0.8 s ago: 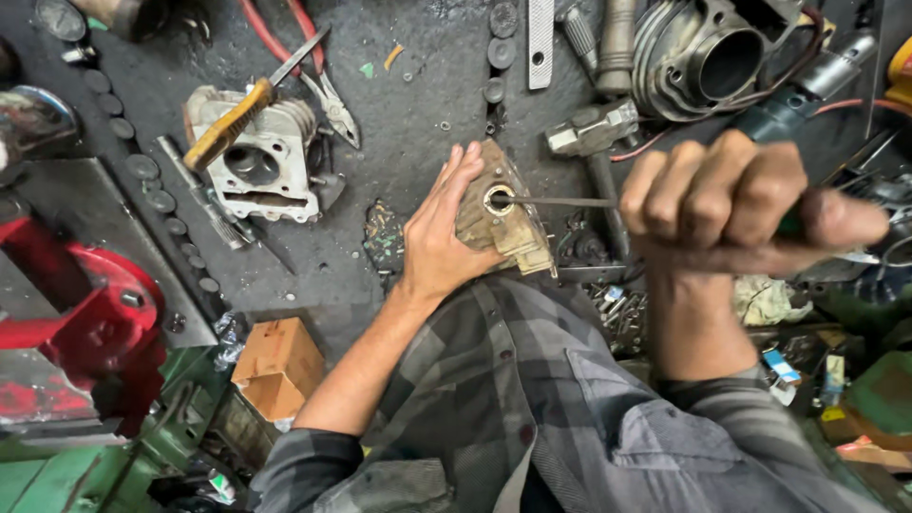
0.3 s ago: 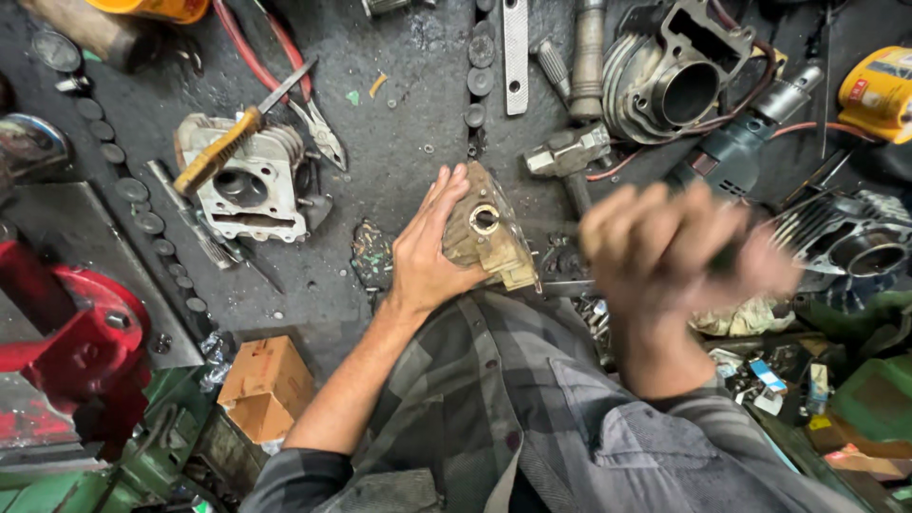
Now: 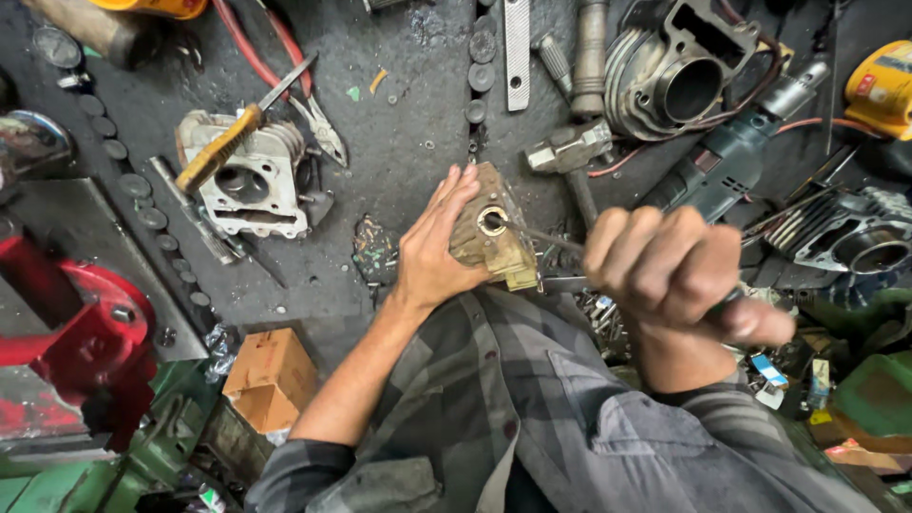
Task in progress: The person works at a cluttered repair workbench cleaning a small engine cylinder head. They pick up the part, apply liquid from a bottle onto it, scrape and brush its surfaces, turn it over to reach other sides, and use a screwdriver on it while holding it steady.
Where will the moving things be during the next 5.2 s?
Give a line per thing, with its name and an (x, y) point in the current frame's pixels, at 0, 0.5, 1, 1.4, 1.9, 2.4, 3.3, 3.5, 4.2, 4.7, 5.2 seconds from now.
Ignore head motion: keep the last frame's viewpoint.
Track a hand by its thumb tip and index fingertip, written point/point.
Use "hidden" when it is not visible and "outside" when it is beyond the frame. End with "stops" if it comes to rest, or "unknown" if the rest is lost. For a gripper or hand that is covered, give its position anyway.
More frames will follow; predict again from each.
finned cylinder head with brown stains: (493, 231) (497, 228) (501, 227) (501, 227) (498, 226) (501, 227) (505, 231) (507, 233) (470, 169) (488, 227) (491, 227)
long screwdriver with green-black handle: (620, 261) (646, 303) (594, 257) (646, 180) (571, 144) (530, 169) (766, 234) (796, 314) (691, 384) (571, 284) (583, 331)
left hand: (507, 245)/(471, 181) (513, 245)/(475, 180) (515, 244)/(479, 179) (513, 249)/(478, 178) (524, 257)/(437, 168) (521, 259)/(442, 168) (511, 253)/(483, 169) (511, 247)/(490, 172) (475, 229)/(435, 177) (484, 277)/(431, 223) (501, 276)/(444, 238)
right hand: (741, 305)/(685, 295) (786, 439)/(720, 379) (703, 331)/(657, 293) (860, 190)/(744, 179) (713, 97)/(632, 122) (608, 139)/(555, 159) outside/(866, 249) outside/(896, 345) (818, 420)/(754, 393) (668, 283)/(632, 277) (666, 386)/(637, 353)

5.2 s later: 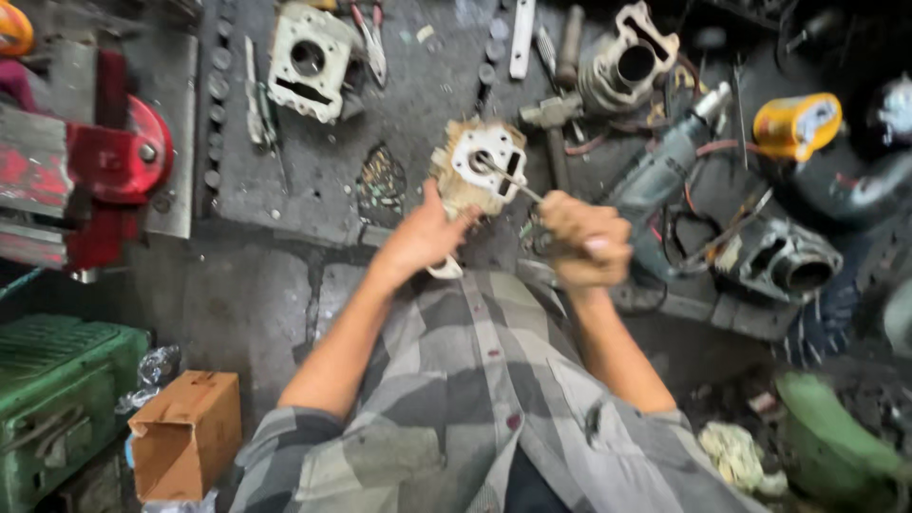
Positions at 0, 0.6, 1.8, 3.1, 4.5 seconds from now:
long screwdriver with green-black handle: (542, 201) (559, 164) (560, 170) (524, 192) (477, 99)
left hand: (479, 212)/(437, 184) (467, 207)/(435, 192) (468, 209)/(431, 189) (458, 225)/(427, 188) (458, 227)/(423, 193)
right hand: (608, 242)/(589, 248) (650, 144)/(618, 177) (649, 148)/(625, 180) (565, 198)/(560, 206) (485, 52)/(469, 35)

